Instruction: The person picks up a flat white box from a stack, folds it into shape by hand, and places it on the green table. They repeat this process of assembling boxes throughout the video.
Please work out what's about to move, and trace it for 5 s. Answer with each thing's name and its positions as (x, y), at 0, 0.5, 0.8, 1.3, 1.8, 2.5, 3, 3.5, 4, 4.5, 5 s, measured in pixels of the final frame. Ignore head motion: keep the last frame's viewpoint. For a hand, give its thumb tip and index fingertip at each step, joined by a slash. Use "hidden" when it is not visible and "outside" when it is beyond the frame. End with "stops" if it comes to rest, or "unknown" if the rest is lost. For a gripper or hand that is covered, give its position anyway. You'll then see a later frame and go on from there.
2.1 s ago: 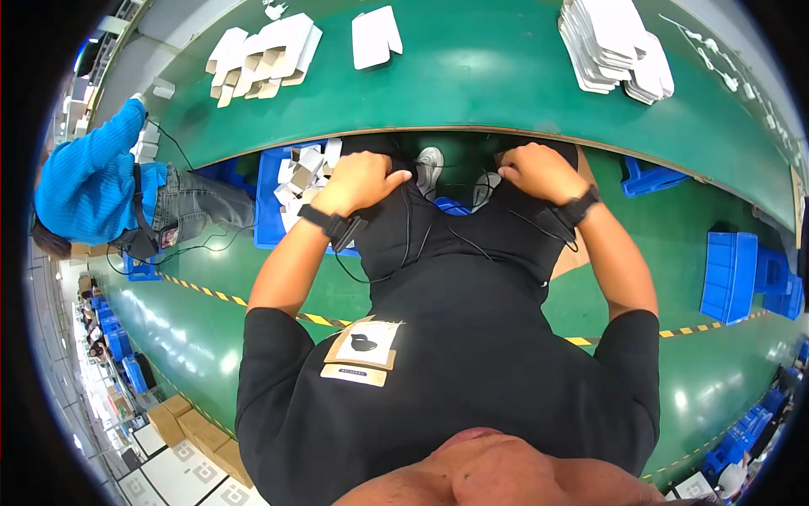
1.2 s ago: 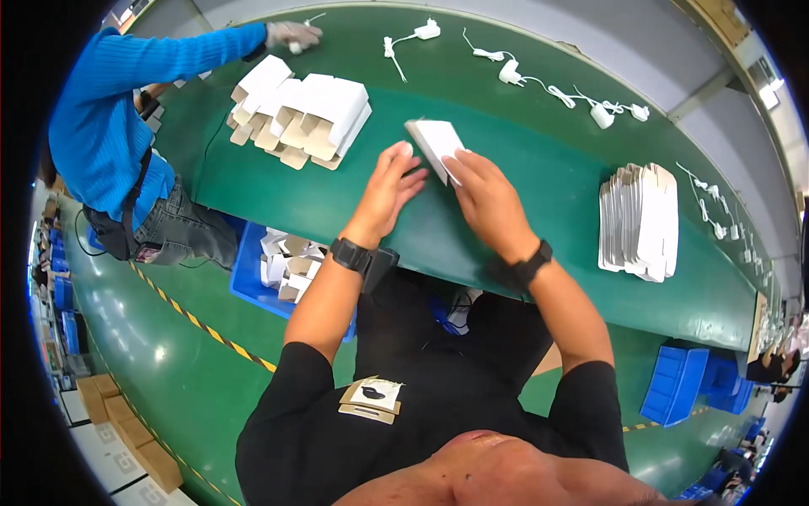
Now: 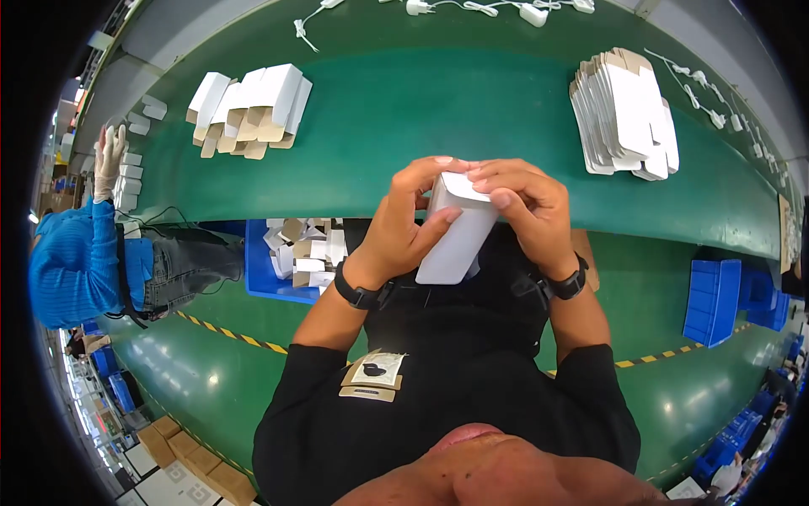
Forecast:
white cardboard box: (456, 228) (467, 226) (466, 219) (429, 180) (320, 82) (259, 110) (262, 117) stops
white cardboard box: hidden hidden hidden hidden hidden hidden (644, 132) (636, 124) (668, 133) (492, 179) (498, 198)
left hand: (455, 215)/(441, 160) (467, 227)/(463, 173) (466, 213)/(466, 179) (411, 171)/(441, 147) (341, 98)/(322, 75) (259, 120)/(238, 97) (535, 123)/(518, 91) (615, 131)/(588, 100) (601, 123)/(582, 91) (447, 188)/(502, 135) (462, 186)/(452, 130)
right hand: (488, 203)/(483, 181) (493, 200)/(487, 187) (496, 205)/(488, 184) (460, 156)/(450, 130) (497, 149)/(488, 140) (689, 144)/(704, 134) (656, 123)/(669, 113) (657, 131)/(649, 126) (701, 135)/(699, 136) (528, 164)/(545, 152) (517, 198)/(519, 163)

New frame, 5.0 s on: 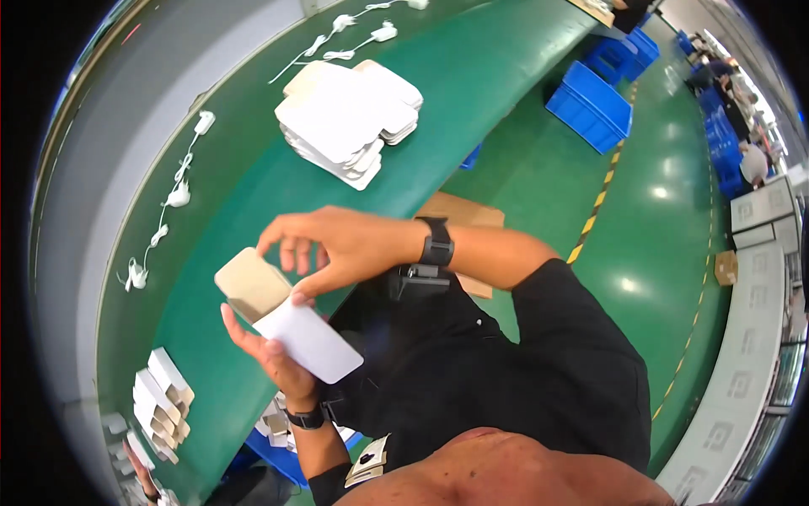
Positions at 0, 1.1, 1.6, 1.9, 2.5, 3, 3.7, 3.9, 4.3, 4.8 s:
white cardboard box: (293, 323) (318, 341) (315, 374) (319, 402) (168, 304) (145, 332) stops
white cardboard box: hidden hidden hidden hidden (346, 116) (324, 128) (264, 327) (302, 356) (317, 355) (340, 357)
left hand: (272, 337)/(249, 291) (320, 329)/(290, 303) (347, 354)/(288, 332) (345, 373)/(311, 350) (193, 285)/(182, 262) (245, 270)/(234, 251) (286, 356)/(257, 280) (314, 392)/(279, 309) (318, 374)/(256, 325) (318, 352)/(278, 318)
right hand: (308, 302)/(289, 275) (339, 302)/(332, 294) (342, 319)/(329, 318) (349, 345)/(331, 344) (372, 160)/(364, 132) (358, 160)/(350, 150) (326, 357)/(307, 346) (313, 341)/(297, 309) (326, 350)/(310, 325) (326, 322)/(308, 309)

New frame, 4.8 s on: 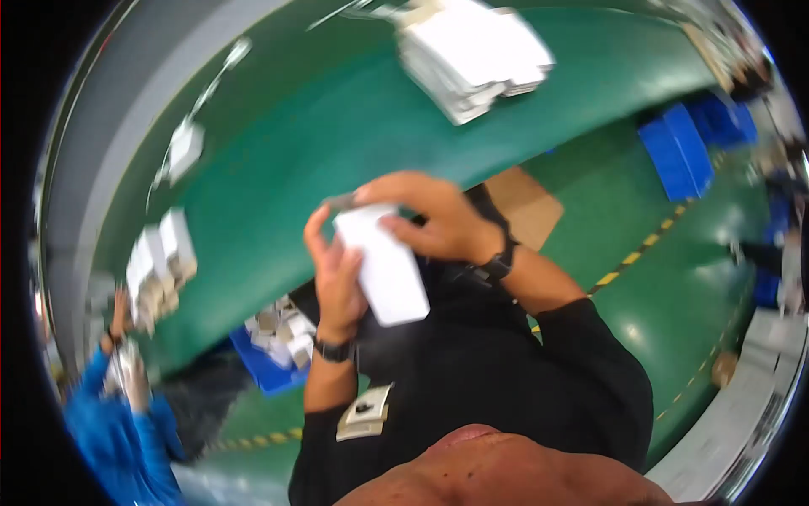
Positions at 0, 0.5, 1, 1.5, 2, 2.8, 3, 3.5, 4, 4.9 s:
white cardboard box: (382, 262) (372, 276) (376, 262) (229, 122) (153, 216) stops
white cardboard box: hidden hidden hidden (483, 31) (513, 23) (336, 231) (328, 222) (315, 256) (297, 262) (304, 216)
left hand: (356, 251)/(326, 202) (387, 288)/(334, 225) (374, 277)/(356, 226) (262, 112)/(260, 84) (327, 102)/(336, 82) (330, 226)/(303, 166) (320, 209)/(280, 171) (316, 235)/(281, 196) (326, 256)/(293, 211) (309, 228)/(277, 182)
right hand: (382, 220)/(369, 199) (395, 239)/(384, 231) (401, 239)/(379, 227) (504, 74)/(505, 48) (538, 74)/(531, 53) (361, 209)/(355, 184) (336, 182)/(329, 154) (324, 209)/(319, 207) (325, 223)/(308, 216) (322, 198)/(305, 170)

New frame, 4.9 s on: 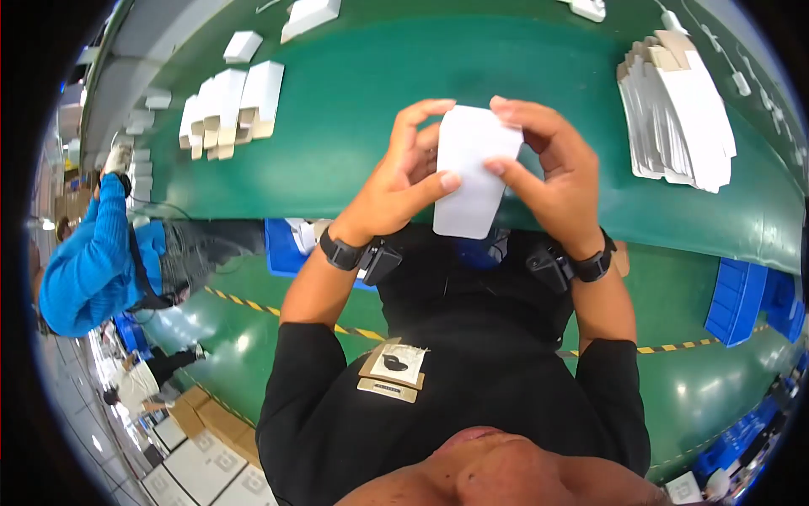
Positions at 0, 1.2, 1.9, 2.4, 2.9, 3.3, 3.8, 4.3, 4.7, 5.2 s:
white cardboard box: (474, 171) (316, 11) stops
white cardboard box: hidden (685, 139) (472, 295) (522, 334) (513, 329) (477, 314) (503, 289) (496, 267) (517, 262) (557, 270)
left hand: (462, 181)/(445, 97) (517, 123)/(527, 72) (504, 301)/(517, 181) (512, 316)/(511, 196) (498, 291)/(506, 225) (490, 275)/(484, 195) (485, 273)/(496, 203) (461, 233)/(473, 167) (479, 224)/(489, 159) (521, 268)/(519, 158)
right hand: (496, 157)/(498, 114) (671, 167)/(676, 144) (536, 252)/(549, 232) (561, 283)/(575, 223) (543, 275)/(541, 236) (539, 256)/(535, 237) (536, 249)/(525, 228) (545, 240)/(528, 213) (553, 244)/(549, 213) (575, 236)/(570, 204)

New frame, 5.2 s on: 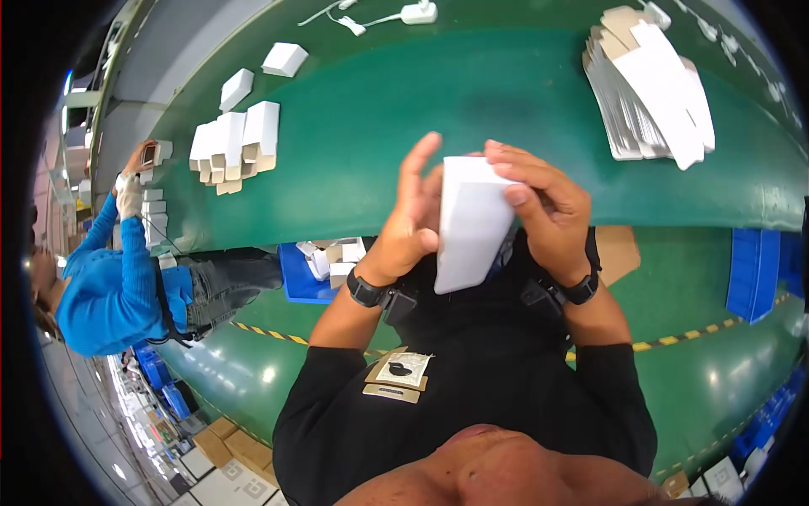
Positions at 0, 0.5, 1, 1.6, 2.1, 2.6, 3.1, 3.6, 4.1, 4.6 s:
white cardboard box: (474, 221) (346, 31) (317, 34) (285, 68) stops
white cardboard box: (660, 91) (684, 93) (685, 94) (436, 243) (446, 280) (467, 299) (479, 298) (482, 200) (389, 18) (362, 48)
white cardboard box: hidden hidden hidden hidden hidden hidden hidden (683, 107) (691, 94) (525, 159)
left hand: (447, 229)/(437, 141) (364, 47)/(326, 45) (350, 49)/(350, 38) (440, 286)/(461, 174) (479, 261)/(436, 167) (466, 258)/(443, 182) (476, 290)/(459, 208) (473, 195)/(463, 135) (424, 29)/(413, 3) (557, 237)/(540, 115)
right hand: (499, 195)/(488, 168) (673, 127)/(691, 104) (682, 141)/(684, 114) (476, 245)/(480, 203) (520, 234)/(516, 195) (505, 231)/(493, 215) (505, 245)/(493, 231) (551, 192)/(550, 154) (682, 128)/(685, 112) (547, 230)/(552, 205)

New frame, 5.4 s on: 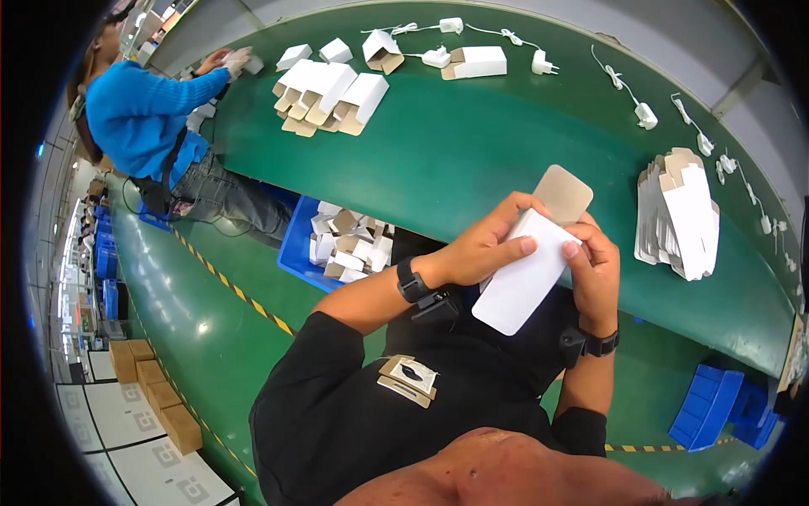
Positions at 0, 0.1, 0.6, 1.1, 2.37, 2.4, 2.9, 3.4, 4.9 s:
white cardboard box: (531, 257) (534, 262) (525, 262) (520, 263) (522, 91) (514, 70) (501, 77) stops
white cardboard box: hidden hidden hidden hidden (697, 188) (697, 188) (711, 208) (546, 220) (561, 318)
left hand: (533, 251)/(543, 194) (536, 256)/(542, 201) (525, 266)/(519, 189) (522, 256)/(534, 208) (517, 111)/(520, 85) (512, 93)/(515, 69) (579, 156)/(581, 109) (546, 275)/(559, 179) (565, 294)/(569, 240)
right hand: (562, 247)/(561, 222) (563, 248)/(561, 225) (549, 238)/(548, 224) (553, 238)/(550, 224) (645, 202)/(674, 176) (660, 211)/(688, 188) (699, 231)/(707, 213) (539, 265)/(558, 227) (592, 290)/(591, 263)

